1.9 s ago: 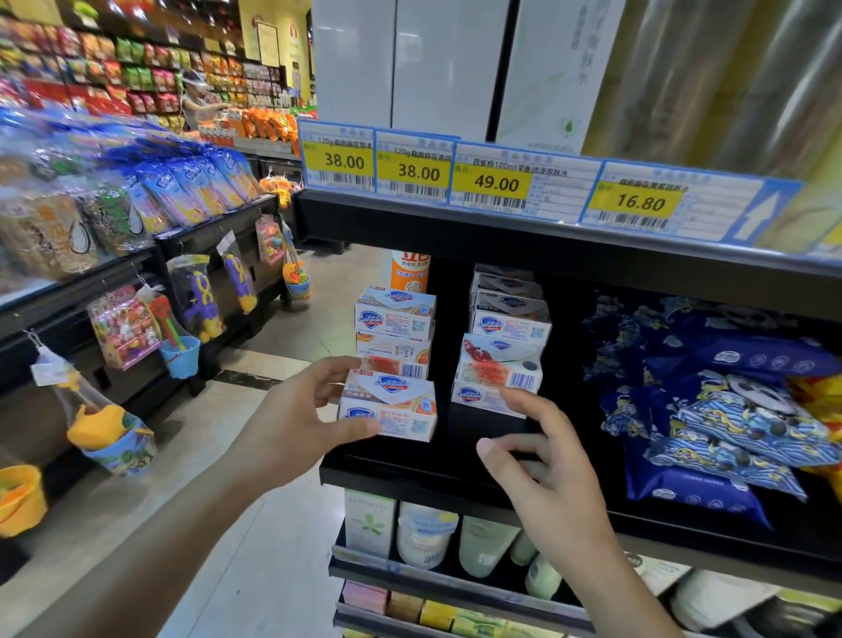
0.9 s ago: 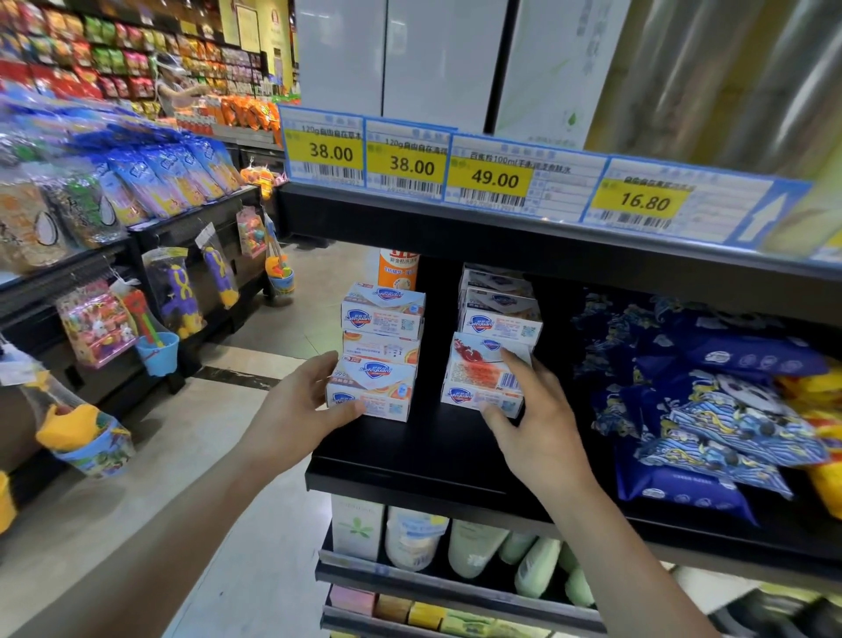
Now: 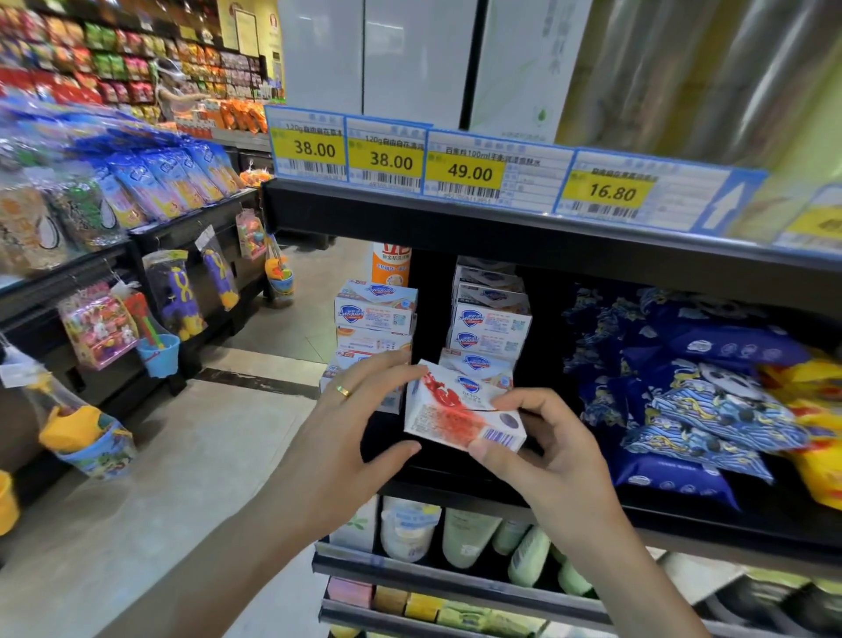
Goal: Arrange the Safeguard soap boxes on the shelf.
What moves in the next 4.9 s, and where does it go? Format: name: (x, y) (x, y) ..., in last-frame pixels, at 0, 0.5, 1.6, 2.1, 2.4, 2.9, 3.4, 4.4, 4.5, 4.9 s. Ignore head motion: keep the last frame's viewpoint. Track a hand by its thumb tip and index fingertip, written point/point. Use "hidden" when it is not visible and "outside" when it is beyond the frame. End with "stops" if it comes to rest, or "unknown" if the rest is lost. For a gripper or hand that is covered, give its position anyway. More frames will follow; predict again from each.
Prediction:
white and red pomegranate Safeguard soap box: (463, 410) (465, 428) (444, 442) (456, 427) (453, 434) (436, 428) (416, 416) (400, 366) (385, 363) (372, 359)
left hand: (415, 448)/(423, 366) (437, 451)/(441, 401) (417, 404)/(434, 426) (438, 469)/(426, 364) (437, 459)/(435, 387) (423, 439)/(417, 402) (402, 397)/(405, 398) (335, 461)/(353, 434) (348, 467)/(351, 435) (348, 461)/(350, 430)
right hand: (474, 450)/(494, 413) (487, 458)/(502, 397) (462, 486)/(465, 408) (485, 453)/(476, 408) (485, 432)/(463, 423) (478, 429)/(485, 385) (438, 480)/(446, 395) (416, 395)/(431, 361) (401, 391)/(412, 360) (389, 383)/(393, 357)

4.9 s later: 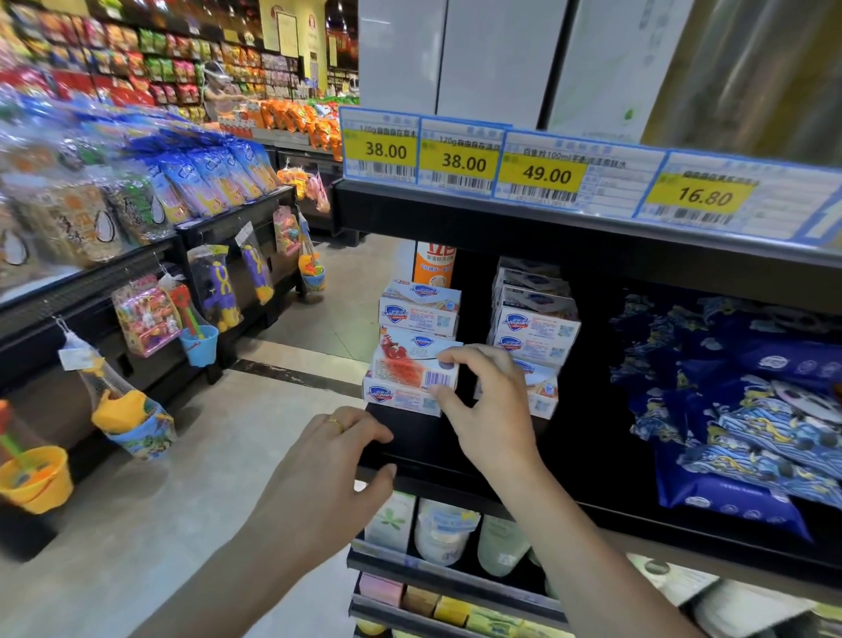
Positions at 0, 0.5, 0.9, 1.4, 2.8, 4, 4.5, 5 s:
white and orange Safeguard soap box: (538, 389) (521, 387) (542, 401) (564, 452) (519, 448) (519, 452) (502, 441) (492, 437)
left hand: (392, 462)/(394, 430) (446, 461)/(448, 432) (449, 461)/(454, 433) (477, 466)/(504, 401) (454, 398)/(463, 404) (475, 435)/(471, 402) (469, 409)/(462, 400) (460, 390)/(456, 415)
right hand: (432, 386)/(438, 359) (515, 411)/(528, 371) (532, 430)/(538, 397) (534, 458)/(535, 428) (517, 490)/(514, 432) (576, 431)/(535, 419) (511, 497)/(549, 386) (509, 488)/(517, 425)

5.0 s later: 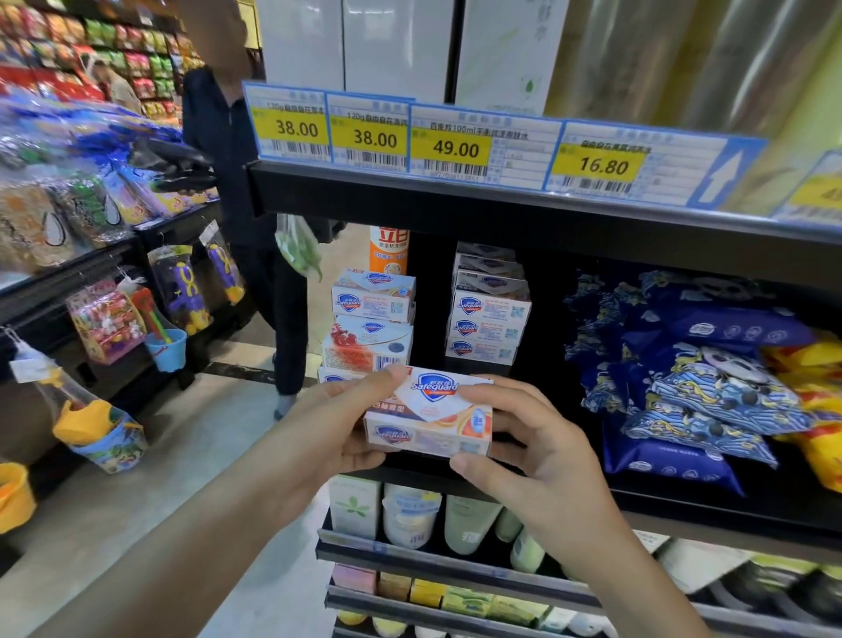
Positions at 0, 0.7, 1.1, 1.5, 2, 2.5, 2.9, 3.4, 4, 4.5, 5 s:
white and orange Safeguard soap box: (429, 413) (391, 327) (374, 323) stops
white and orange Safeguard soap box: (492, 299) (492, 299) (492, 299) (480, 297) (489, 301) (489, 379) (466, 441) (467, 446) (457, 432) (461, 438) (472, 427)
left hand: (402, 371)/(407, 398) (384, 446)/(383, 417) (381, 447)/(382, 420) (384, 443)/(382, 416) (384, 445)/(383, 421) (390, 449)/(389, 381) (423, 455)/(434, 416) (435, 467)/(438, 414) (437, 443)/(440, 403) (432, 427)/(433, 381) (441, 496)/(428, 363)
right hand: (455, 464)/(458, 402) (405, 356)/(420, 303) (392, 353)/(412, 311) (474, 328)/(493, 289) (491, 328)/(508, 299) (493, 422)/(510, 374) (472, 487)/(488, 427) (478, 502)/(511, 386) (483, 496)/(495, 397) (482, 495)/(498, 397) (498, 476)/(507, 398)

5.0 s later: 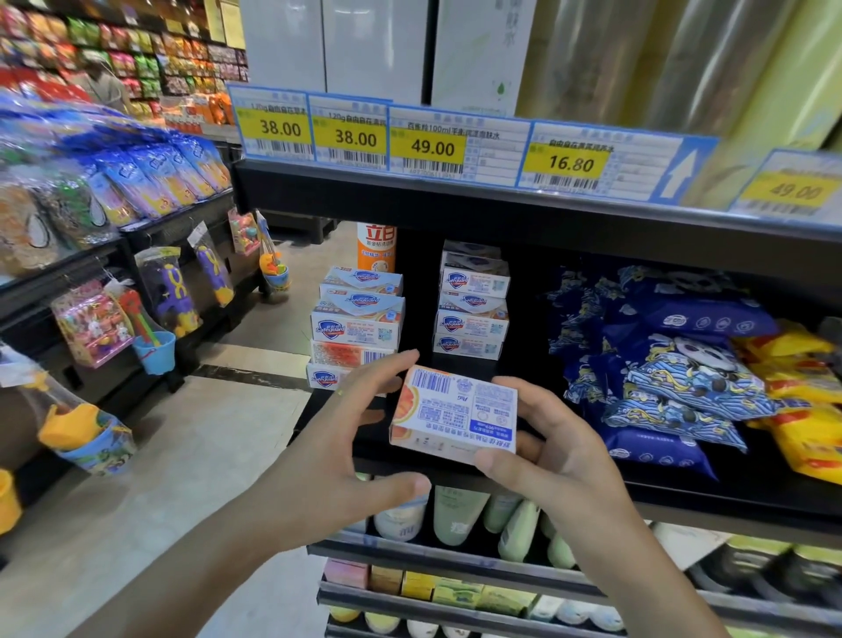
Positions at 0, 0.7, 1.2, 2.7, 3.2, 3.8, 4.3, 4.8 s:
white and orange Safeguard soap box: (455, 416) (452, 435) (433, 413) (363, 269) stops
white and orange Safeguard soap box: (472, 320) (472, 320) (472, 320) (472, 320) (469, 320) (467, 321) (462, 389) (451, 428)
left hand: (426, 483)/(412, 355) (423, 450)/(435, 391) (417, 423)/(413, 387) (382, 444)/(378, 413) (387, 442)/(378, 414) (389, 441)/(378, 418) (392, 445)/(387, 367) (419, 446)/(422, 400)
right hand: (481, 462)/(490, 389) (492, 435)/(473, 406) (464, 468)/(497, 370) (387, 283)/(387, 256) (420, 265)/(429, 251) (476, 346)/(491, 314) (474, 434)/(491, 383) (467, 482)/(485, 400)

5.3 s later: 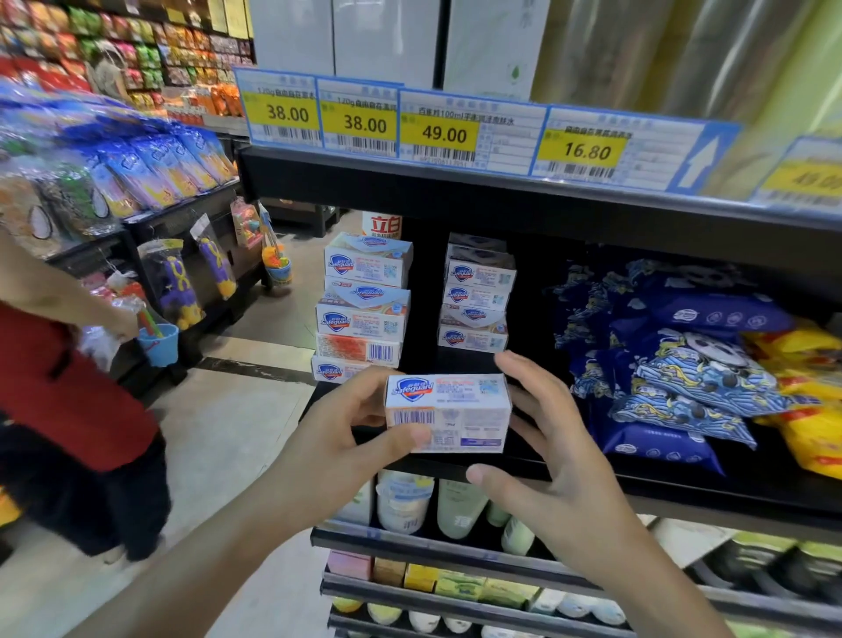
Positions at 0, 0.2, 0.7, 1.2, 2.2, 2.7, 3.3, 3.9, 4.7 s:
white and orange Safeguard soap box: (447, 410) (445, 418) (440, 415) (453, 396) (444, 403) (438, 400) (402, 282) (361, 279) (365, 283)
left hand: (431, 429)/(427, 392) (425, 419)/(431, 397) (419, 403)/(429, 400) (392, 438)/(409, 356) (422, 410)/(412, 382) (416, 383)/(412, 387) (392, 441)/(388, 413) (407, 439)/(397, 408) (415, 437)/(406, 405)
right hand: (472, 471)/(496, 364) (467, 474)/(474, 377) (469, 462)/(452, 420) (484, 434)/(479, 384) (479, 411)/(494, 356) (454, 445)/(459, 361) (419, 307)/(431, 266) (384, 299)/(405, 267) (478, 361)/(491, 330)

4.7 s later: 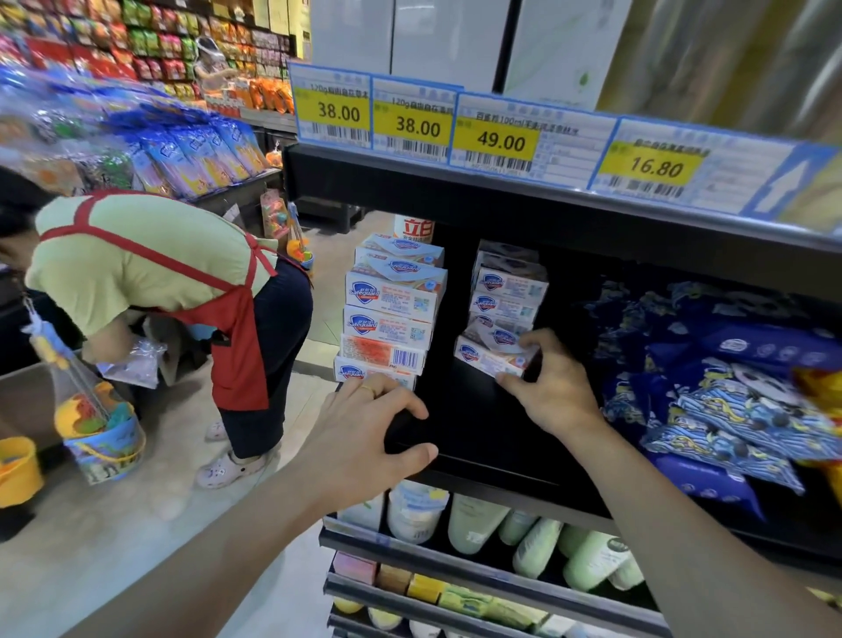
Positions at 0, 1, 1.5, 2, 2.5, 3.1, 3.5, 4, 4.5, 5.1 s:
white and orange Safeguard soap box: (495, 350) (476, 406) (479, 406) (485, 413) (481, 412) (476, 411) (480, 407) (493, 410) (481, 418) (469, 403)
left hand: (436, 449)/(427, 414) (432, 444)/(450, 366) (433, 433)/(462, 389) (449, 435)/(464, 378) (454, 414)/(459, 380) (438, 381)/(454, 395) (411, 365)/(437, 383) (438, 427)/(442, 339) (449, 428)/(450, 379) (440, 398)/(438, 383)
right hand: (503, 373)/(519, 343) (486, 459)/(514, 388) (494, 455)/(517, 385) (508, 439)/(512, 386) (496, 456)/(522, 363) (494, 460)/(495, 388) (501, 455)/(508, 385) (514, 425)/(515, 384) (531, 388)/(492, 406) (481, 474)/(513, 369)

